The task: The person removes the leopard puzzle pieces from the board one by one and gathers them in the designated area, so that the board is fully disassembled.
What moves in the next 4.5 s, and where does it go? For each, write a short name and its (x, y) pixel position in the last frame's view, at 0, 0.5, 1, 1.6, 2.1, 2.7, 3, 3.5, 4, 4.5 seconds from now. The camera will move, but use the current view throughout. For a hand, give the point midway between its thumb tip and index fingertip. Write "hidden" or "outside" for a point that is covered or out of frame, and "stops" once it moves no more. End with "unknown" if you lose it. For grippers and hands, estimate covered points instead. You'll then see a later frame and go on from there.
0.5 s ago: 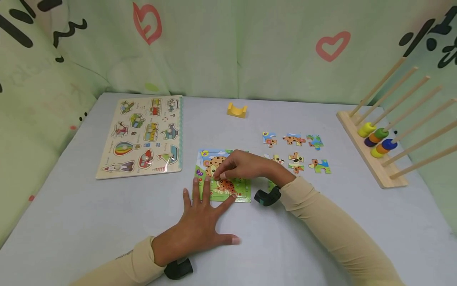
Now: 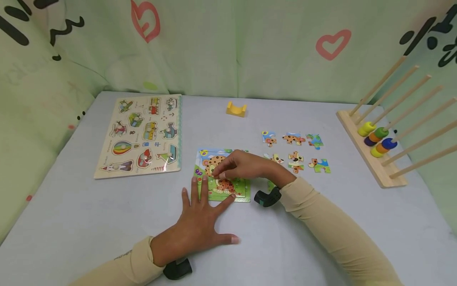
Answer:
green leopard jigsaw piece: (223, 186) (221, 187) (230, 179) (248, 178) (270, 178) (290, 180) (297, 184) (300, 188) stops
right hand: (224, 175) (225, 179) (231, 172) (248, 168) (268, 168) (289, 171) (296, 175) (298, 181) (299, 180) (284, 170)

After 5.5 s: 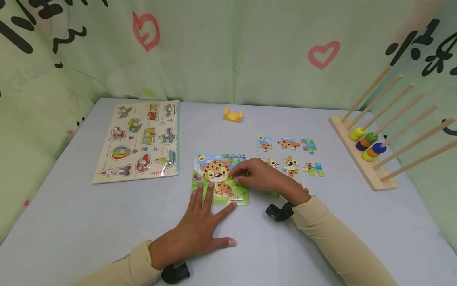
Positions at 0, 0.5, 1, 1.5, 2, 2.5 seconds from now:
green corner jigsaw piece: (237, 193) (237, 192) (237, 192) (238, 191) (262, 186) (292, 183)
right hand: (238, 178) (236, 178) (237, 181) (240, 180) (263, 177) (291, 172)

